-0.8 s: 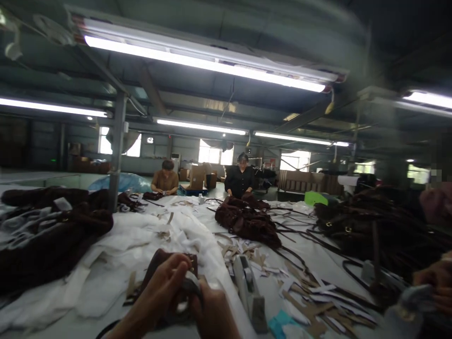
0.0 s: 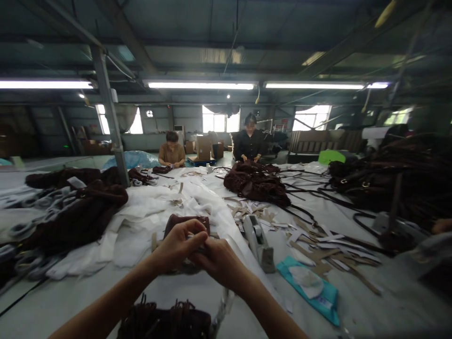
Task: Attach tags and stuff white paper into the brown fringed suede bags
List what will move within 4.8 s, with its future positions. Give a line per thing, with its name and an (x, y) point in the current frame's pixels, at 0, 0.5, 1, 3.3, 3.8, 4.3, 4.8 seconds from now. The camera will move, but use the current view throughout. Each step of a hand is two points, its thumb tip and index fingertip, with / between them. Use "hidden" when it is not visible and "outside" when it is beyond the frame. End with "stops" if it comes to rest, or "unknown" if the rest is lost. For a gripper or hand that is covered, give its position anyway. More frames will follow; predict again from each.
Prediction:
coiled strap wrapped in white paper: (197, 245) (188, 279) (189, 266) (200, 290) (194, 289) (191, 277) (188, 275)
brown fringed suede bag: (166, 322) (166, 322) (166, 322) (166, 322) (180, 336) outside (151, 325)
left hand: (207, 235)/(204, 236) (206, 259)/(206, 260) (190, 236)/(186, 239) (200, 282)/(195, 292) (187, 275)/(185, 286) (182, 268)/(182, 282) (179, 271)/(181, 283)
right hand: (191, 255)/(196, 256) (194, 273)/(193, 273) (205, 258)/(199, 263) (194, 301)/(206, 290) (217, 334)/(223, 305) (196, 316)/(195, 302) unknown

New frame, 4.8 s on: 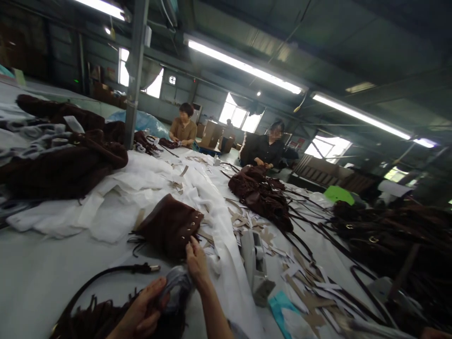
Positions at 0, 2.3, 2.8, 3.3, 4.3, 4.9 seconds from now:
short cardboard strip: hidden (174, 253) (195, 241) (208, 274) (211, 264) (206, 268)
left hand: (168, 277)/(166, 290) (172, 269)/(177, 275) (173, 271)/(173, 282) (171, 281)/(166, 292) stops

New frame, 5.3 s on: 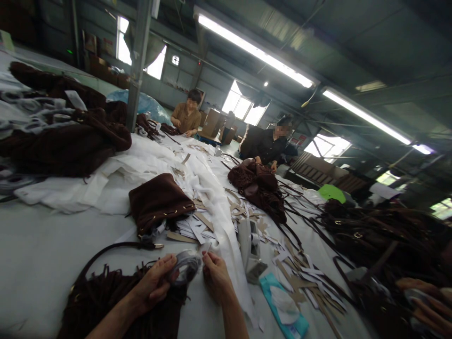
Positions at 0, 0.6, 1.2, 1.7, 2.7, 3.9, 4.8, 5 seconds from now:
coiled strap wrapped in white paper: (185, 267) (183, 269) (183, 267) (183, 269) (183, 267) (196, 302) (192, 303) (192, 301)
short cardboard strip: (207, 250) (258, 273) (296, 300) (298, 298) hidden hidden hidden hidden
long cardboard strip: (212, 292) (212, 292) (212, 292) (212, 292) (201, 278) outside outside outside
left hand: (176, 258)/(173, 268) (175, 262)/(170, 273) (174, 260)/(170, 271) (175, 260)/(171, 270) (175, 257)/(173, 267) (187, 299)/(186, 265) (180, 307)/(185, 293) (181, 302)/(184, 291)
right hand: (204, 252)/(203, 258) (256, 277)/(251, 281) (289, 303)/(284, 309) (220, 273)/(221, 283) (213, 262)/(212, 260) (180, 322)/(178, 302) (172, 317)/(170, 311) (174, 310)/(173, 304)

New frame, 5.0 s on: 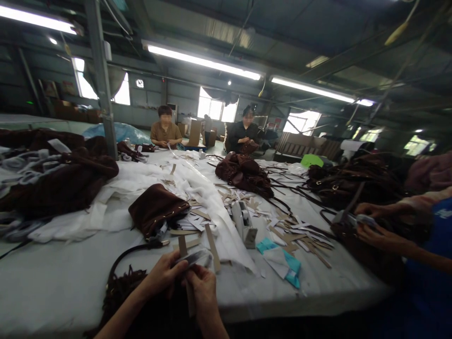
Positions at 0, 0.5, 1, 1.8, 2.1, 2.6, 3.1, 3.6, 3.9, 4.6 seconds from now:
coiled strap wrapped in white paper: (197, 260) (186, 244) (190, 252) (188, 253) (187, 250) (187, 257) (187, 263) (194, 262) (199, 267) (200, 261)
long cardboard strip: (186, 271) (184, 254) (185, 246) (182, 241) (187, 244) (194, 243) (193, 249) (197, 255) (200, 270) (199, 262)
left hand: (188, 261)/(190, 258) (184, 240)/(185, 246) unknown
right hand: (185, 267)/(184, 267) (214, 262)/(212, 250) (197, 257)/(191, 257) (200, 261)/(194, 263) (200, 252)/(194, 251) (193, 246)/(193, 249) (194, 253)/(197, 250) (199, 260)/(197, 251) (208, 259)/(207, 263) (206, 250)/(205, 260)

